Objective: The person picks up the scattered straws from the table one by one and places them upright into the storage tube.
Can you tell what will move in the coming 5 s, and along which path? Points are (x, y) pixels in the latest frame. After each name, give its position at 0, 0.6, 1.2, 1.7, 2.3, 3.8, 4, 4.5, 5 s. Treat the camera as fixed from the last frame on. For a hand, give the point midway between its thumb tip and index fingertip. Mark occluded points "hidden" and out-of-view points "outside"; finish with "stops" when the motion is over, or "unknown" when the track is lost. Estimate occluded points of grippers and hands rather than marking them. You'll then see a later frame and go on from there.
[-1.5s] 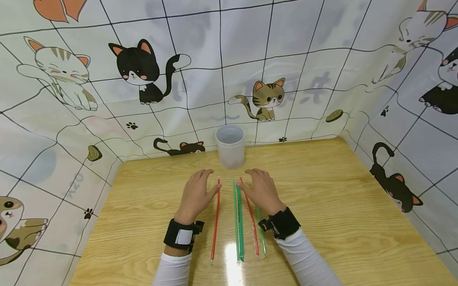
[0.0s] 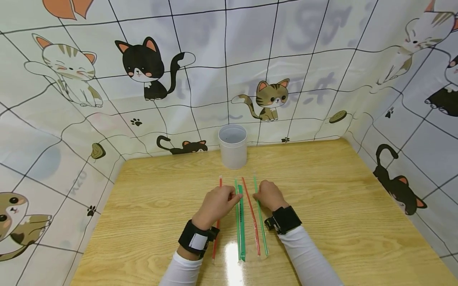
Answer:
light green straw: (260, 216) (265, 207) (263, 185) (269, 173) (277, 161) (250, 124) (246, 123) (242, 130) (241, 138)
left hand: (239, 200) (243, 201) (249, 197) (256, 200) (248, 184) (238, 141) (239, 144) stops
right hand: (260, 198) (266, 188) (267, 169) (279, 165) (283, 157) (258, 121) (250, 119) (243, 128) (243, 139)

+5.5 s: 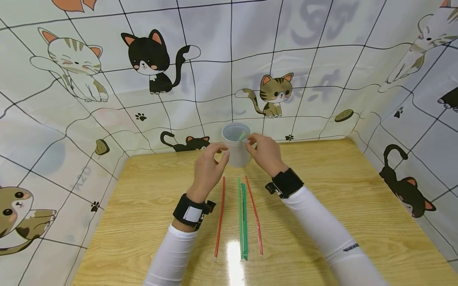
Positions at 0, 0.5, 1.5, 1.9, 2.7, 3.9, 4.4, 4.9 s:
red straw: (221, 217) (221, 217) (221, 217) (221, 217) (222, 215) (220, 190) (212, 180) (209, 170)
left hand: (231, 151) (224, 164) (224, 183) (225, 193) (227, 199) (214, 175) (204, 167) (203, 162)
right hand: (249, 142) (255, 154) (256, 166) (255, 166) (254, 167) (227, 191) (221, 196) (223, 191)

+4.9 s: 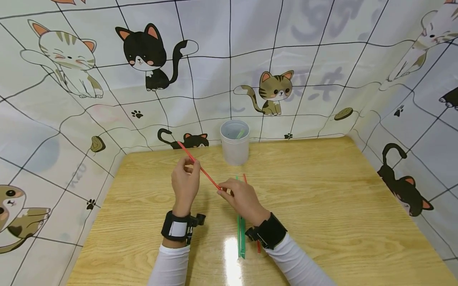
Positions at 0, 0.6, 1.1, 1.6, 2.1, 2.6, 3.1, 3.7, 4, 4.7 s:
red straw: (205, 173) (195, 158) (188, 148) (198, 131) (217, 122) (225, 126) (229, 128) hidden hidden (241, 125)
left hand: (200, 162) (191, 155) (188, 146) (197, 131) (213, 119) (226, 123) (230, 127) (233, 131) (231, 130) (214, 137)
right hand: (220, 192) (219, 171) (216, 148) (225, 129) (238, 118) (241, 120) (240, 122) (240, 123) (241, 124) (240, 142)

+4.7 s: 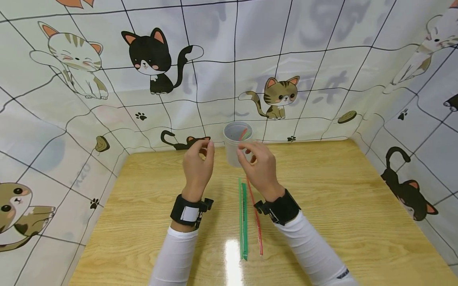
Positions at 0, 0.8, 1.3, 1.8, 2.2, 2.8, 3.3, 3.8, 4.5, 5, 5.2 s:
red straw: (257, 216) (257, 216) (257, 216) (257, 216) (257, 216) (261, 203) (263, 202) (265, 193) (267, 164) (274, 153) (278, 149)
left hand: (215, 143) (213, 156) (211, 159) (213, 162) (213, 161) (218, 154) (217, 154) (220, 156) (238, 164) (255, 182) (256, 187)
right hand: (241, 149) (244, 162) (248, 161) (253, 170) (253, 183) (255, 186) (258, 185) (262, 175) (272, 149) (284, 143) (288, 142)

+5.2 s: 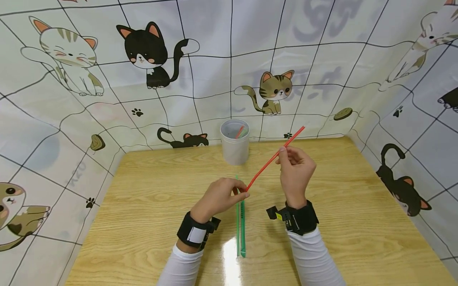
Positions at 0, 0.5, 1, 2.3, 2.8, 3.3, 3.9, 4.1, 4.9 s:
red straw: (270, 160) (275, 156) (277, 154) (279, 123) (268, 107) (251, 121) (244, 129) (243, 131) (246, 124)
left hand: (250, 194) (245, 182) (239, 168) (229, 128) (229, 135) (229, 135) (226, 133) (226, 134) (221, 149)
right hand: (284, 149) (289, 149) (294, 150) (292, 124) (278, 104) (260, 115) (249, 128) (249, 130) (260, 140)

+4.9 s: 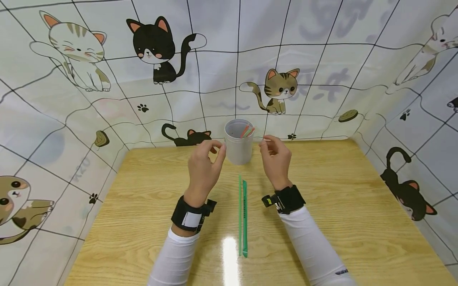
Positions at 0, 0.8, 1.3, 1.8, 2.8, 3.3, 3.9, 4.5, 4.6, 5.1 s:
light green straw: (240, 215) (240, 215) (240, 215) (240, 215) (249, 200) (247, 199) (244, 187) (233, 172) (232, 170) (222, 163)
dark green wrapped straw: (245, 218) (245, 218) (245, 218) (245, 218) (245, 218) (245, 218) (255, 193) (254, 184) stops
left hand: (227, 147) (235, 151) (246, 164) (249, 182) (247, 185) (244, 185) (238, 176) (227, 162) (224, 160) (211, 153)
right hand: (266, 139) (268, 137) (269, 138) (268, 139) (267, 140) (266, 141) (256, 146) (242, 158) (239, 161) (231, 175)

